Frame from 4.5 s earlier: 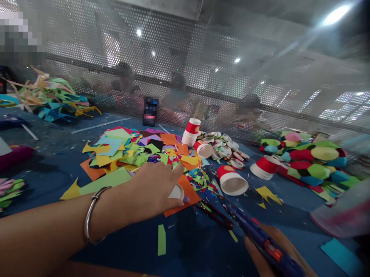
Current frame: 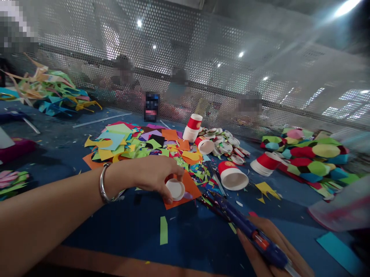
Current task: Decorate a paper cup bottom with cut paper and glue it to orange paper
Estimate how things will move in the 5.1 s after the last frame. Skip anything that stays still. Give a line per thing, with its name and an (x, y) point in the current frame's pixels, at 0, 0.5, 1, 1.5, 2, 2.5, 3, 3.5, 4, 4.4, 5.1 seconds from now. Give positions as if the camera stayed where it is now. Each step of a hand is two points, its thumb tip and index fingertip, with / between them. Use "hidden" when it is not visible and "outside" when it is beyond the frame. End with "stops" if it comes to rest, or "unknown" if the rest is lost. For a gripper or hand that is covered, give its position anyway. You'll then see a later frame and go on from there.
blue hot glue gun: hidden hidden (260, 227) (233, 179) (223, 175) (258, 205) (261, 218) (243, 203) (239, 198) stops
left hand: (172, 202)/(178, 184) (178, 197)/(178, 184) (177, 198)/(180, 184) (176, 198)/(180, 185) (175, 201)/(179, 179) (180, 198)/(178, 184) (178, 198)/(177, 184) (179, 196)/(178, 186) (174, 192)/(168, 186) (166, 194)/(172, 183) (161, 194)/(162, 185)

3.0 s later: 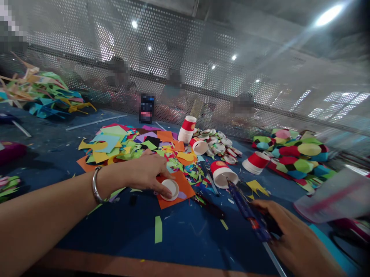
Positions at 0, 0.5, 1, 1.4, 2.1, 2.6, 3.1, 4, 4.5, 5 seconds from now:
blue hot glue gun: (250, 213) (233, 200) (229, 195) stops
left hand: (172, 198)/(171, 184) (173, 195)/(172, 186) (168, 192)/(163, 186) (161, 194)/(166, 183) (156, 194)/(156, 185) (154, 186)/(157, 181) (157, 192)/(157, 183) (156, 186)/(157, 185) (155, 187)/(160, 185) (162, 181)/(162, 182)
right hand: (261, 225)/(251, 204) (250, 210)/(241, 192) (177, 198)/(172, 192) (176, 196)/(172, 198) stops

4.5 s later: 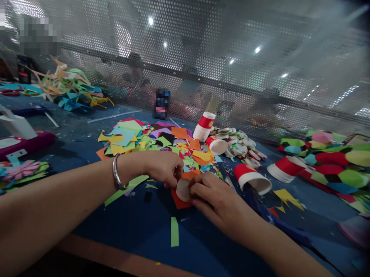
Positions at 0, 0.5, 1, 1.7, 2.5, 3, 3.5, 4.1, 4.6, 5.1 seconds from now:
white paper cup bottom: (184, 190) (184, 190) (184, 190) (188, 190) (188, 190) (189, 189) (193, 172) (197, 164) (203, 155) (201, 156)
orange paper sheet: (186, 192) (186, 192) (186, 192) (193, 191) (192, 190) (194, 188) (199, 172) (203, 165) (208, 159) (208, 159)
left hand: (171, 187)/(176, 185) (179, 181)/(179, 181) (182, 195)/(188, 191) (188, 195)/(192, 171) (178, 175)/(180, 173) (181, 172)/(185, 172) (196, 146)/(193, 150) (201, 140)/(205, 149) (187, 133)/(186, 147) (179, 140)/(183, 134)
right hand: (195, 198)/(191, 201) (195, 198)/(193, 202) (196, 199)/(194, 202) (210, 181)/(207, 180) (208, 178)/(206, 170) (209, 176)/(209, 176) (217, 166)/(217, 167) (219, 164)/(221, 166) (223, 162)/(226, 163) (224, 162)/(226, 162)

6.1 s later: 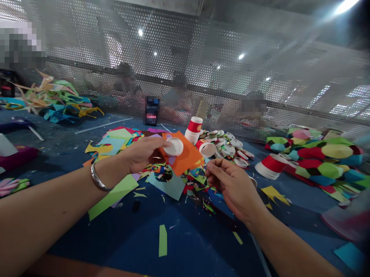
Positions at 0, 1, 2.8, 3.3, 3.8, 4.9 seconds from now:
white paper cup bottom: (173, 147) (175, 196) (173, 193) stops
orange paper sheet: (181, 153) (172, 211) (171, 207) stops
left hand: (173, 143)/(173, 145) (183, 188)/(183, 186) (170, 201)/(180, 186) stops
right hand: (207, 162)/(209, 167) (214, 162)/(213, 161) unknown

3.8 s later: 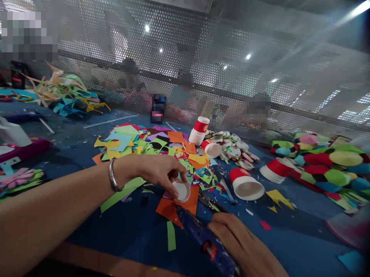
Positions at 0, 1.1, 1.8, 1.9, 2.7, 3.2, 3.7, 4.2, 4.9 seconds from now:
blue hot glue gun: (207, 242) (208, 238) (206, 236) (207, 237) (216, 238) (225, 231) (223, 222) (224, 216) (242, 213)
right hand: (229, 249)/(205, 229) (226, 242)/(210, 239) (223, 243)/(210, 239) (224, 242)/(211, 239) (234, 244)/(215, 237) (235, 243)/(222, 236) (236, 228)/(230, 245) (232, 226)/(225, 227) (243, 226)/(235, 207)

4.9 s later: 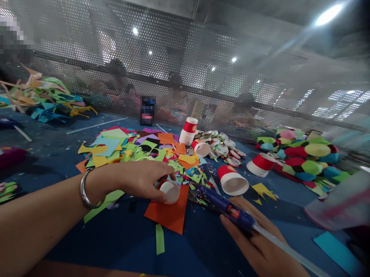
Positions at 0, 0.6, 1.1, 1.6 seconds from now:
blue hot glue gun: (227, 209) (235, 208) (258, 210) (245, 206)
left hand: (167, 202)/(175, 184) (174, 205)/(172, 182) (174, 204)/(175, 179) (171, 209)/(176, 180)
right hand: (228, 220)/(220, 203) (235, 225)/(226, 208) (264, 221)/(258, 206) (263, 218)/(247, 199)

